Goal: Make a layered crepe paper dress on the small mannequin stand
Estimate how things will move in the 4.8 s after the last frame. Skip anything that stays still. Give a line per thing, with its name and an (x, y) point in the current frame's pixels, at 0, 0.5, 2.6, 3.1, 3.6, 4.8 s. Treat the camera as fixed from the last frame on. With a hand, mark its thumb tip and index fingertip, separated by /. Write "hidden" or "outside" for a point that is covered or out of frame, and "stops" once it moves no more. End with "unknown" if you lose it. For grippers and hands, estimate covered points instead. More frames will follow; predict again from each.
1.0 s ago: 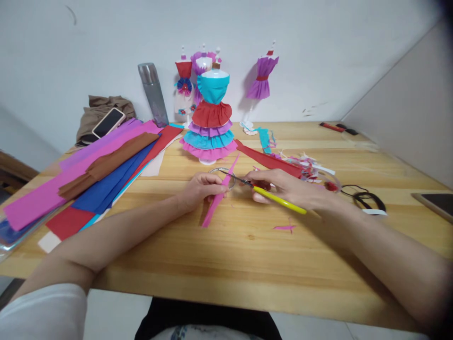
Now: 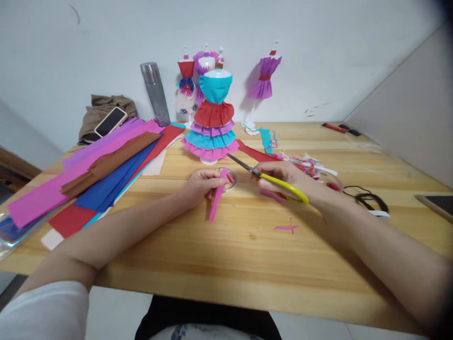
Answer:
pink crepe paper strip: (218, 195) (219, 196) (213, 185) (214, 184) (216, 189) (232, 168)
scissors with yellow and red handles: (268, 178) (257, 191) (263, 199) stops
small pink paper offcut: (231, 178) (231, 178) (231, 178) (226, 171) hidden (260, 174)
left hand: (230, 182)/(223, 189) (232, 183)/(223, 190) (222, 168)/(217, 173) (222, 168)/(216, 174) (226, 174)/(221, 179) (232, 178)/(226, 188)
right hand: (250, 188)/(263, 186) (243, 195)/(249, 193) unknown

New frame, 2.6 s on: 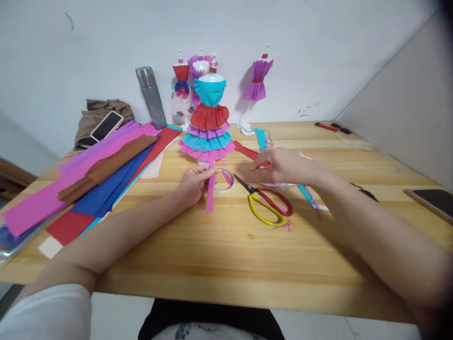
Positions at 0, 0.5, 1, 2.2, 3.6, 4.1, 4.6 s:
pink crepe paper strip: (211, 186) (212, 186) (213, 190) (228, 169) (224, 171) (225, 173) (226, 174)
small pink paper offcut: (227, 177) (223, 173) hidden (257, 174) stops
left hand: (219, 170)/(214, 175) (219, 169)/(213, 175) (223, 175)/(219, 180) (229, 180)/(224, 189) (228, 181)/(222, 191) (224, 173)/(223, 186) (230, 182)/(222, 190)

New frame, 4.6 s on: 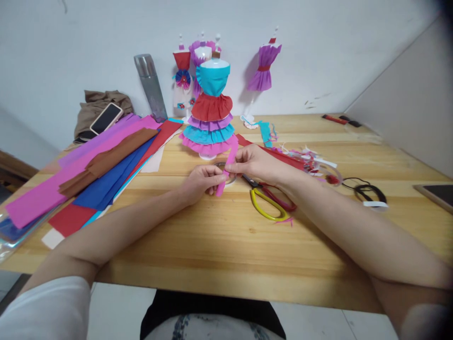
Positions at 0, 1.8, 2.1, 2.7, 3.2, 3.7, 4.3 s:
pink crepe paper strip: (227, 168) (205, 149) (216, 152) (232, 154) (240, 165) (238, 153) (228, 140)
scissors with yellow and red handles: (263, 195) (254, 152) (282, 146) (268, 139) (258, 145) (261, 142) (252, 153)
left hand: (231, 176)/(223, 184) (202, 153)/(196, 159) (210, 156)/(208, 161) (240, 157)/(231, 171) (246, 164)/(236, 174) (246, 153)/(230, 166) (235, 138)/(229, 159)
right hand: (221, 168)/(230, 174) (248, 159)/(248, 161) (270, 152)/(263, 150) (249, 149)/(252, 144) (235, 158)/(244, 151) (240, 154)/(240, 150) (228, 167)/(242, 156)

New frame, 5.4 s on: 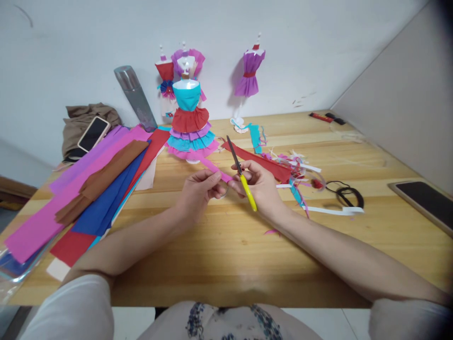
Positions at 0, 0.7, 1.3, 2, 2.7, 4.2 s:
pink crepe paper strip: (215, 170) (196, 152) (197, 149) (197, 151) (197, 150) (205, 156)
scissors with yellow and red handles: (242, 176) (246, 184) (244, 193) (241, 194) stops
left hand: (228, 171)/(222, 180) (215, 155)/(210, 166) (216, 156)/(209, 167) (216, 155)/(208, 167) (215, 157)/(208, 167) (220, 161)/(214, 173)
right hand: (221, 185)/(234, 170) (231, 190)/(226, 181) (225, 196)/(216, 185) (224, 196)/(228, 196) (219, 194)/(226, 193) (220, 195)/(227, 197)

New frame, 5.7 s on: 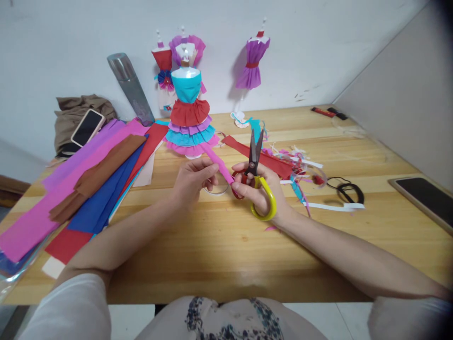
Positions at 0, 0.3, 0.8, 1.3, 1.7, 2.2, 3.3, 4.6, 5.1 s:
pink crepe paper strip: (219, 165) (219, 165) (210, 155) (211, 155) (212, 157) (213, 158) (213, 158) (218, 166) (218, 166)
scissors with yellow and red handles: (256, 178) (255, 178) (251, 182) (246, 190) (243, 190) (243, 191) (241, 190) stops
left hand: (225, 165)/(217, 171) (225, 167)/(216, 170) (214, 154)/(209, 160) (215, 154)/(209, 159) (214, 156)/(211, 162) (215, 157)/(212, 163) (219, 157)/(212, 164) (224, 166)/(220, 172) (222, 167)/(218, 174)
right hand: (227, 183)/(233, 172) (226, 184)/(233, 173) (233, 181)/(227, 176) (226, 191)/(230, 192) (224, 192)/(232, 194) (221, 190)/(235, 195) (220, 191)/(232, 196) (218, 192)/(223, 192) (217, 189)/(224, 194)

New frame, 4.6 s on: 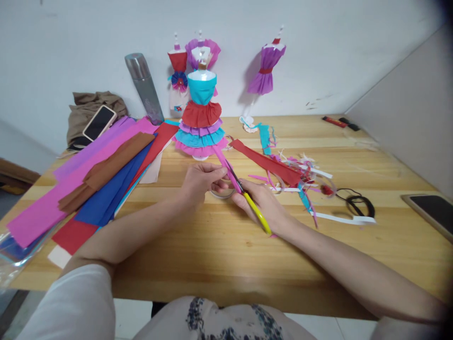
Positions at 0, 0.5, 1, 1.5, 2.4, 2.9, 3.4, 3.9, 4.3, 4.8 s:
pink crepe paper strip: (227, 168) (227, 168) (228, 173) (233, 182) (233, 180) (235, 186) (235, 188) (228, 173) (223, 166) (228, 170)
scissors with yellow and red handles: (248, 196) (245, 196) (247, 196) (248, 196) (246, 196) (248, 195) (248, 195) (260, 175) (259, 186) (278, 183)
left hand: (233, 169)/(229, 175) (231, 169)/(226, 176) (231, 172)/(229, 177) (237, 181)/(233, 185) (236, 179)/(233, 184) (240, 186)/(234, 189) (240, 187)/(234, 192) (232, 171)/(227, 177) (227, 161)/(219, 168) (233, 169)/(226, 175)
right hand: (225, 194)/(229, 195) (225, 192)/(230, 197) (228, 194)/(228, 196) (229, 195)/(229, 198) (227, 192)/(231, 199) (229, 194)/(229, 199) (229, 190)/(234, 200) (242, 175)/(252, 178) (255, 186)/(252, 176) (226, 188)/(224, 163)

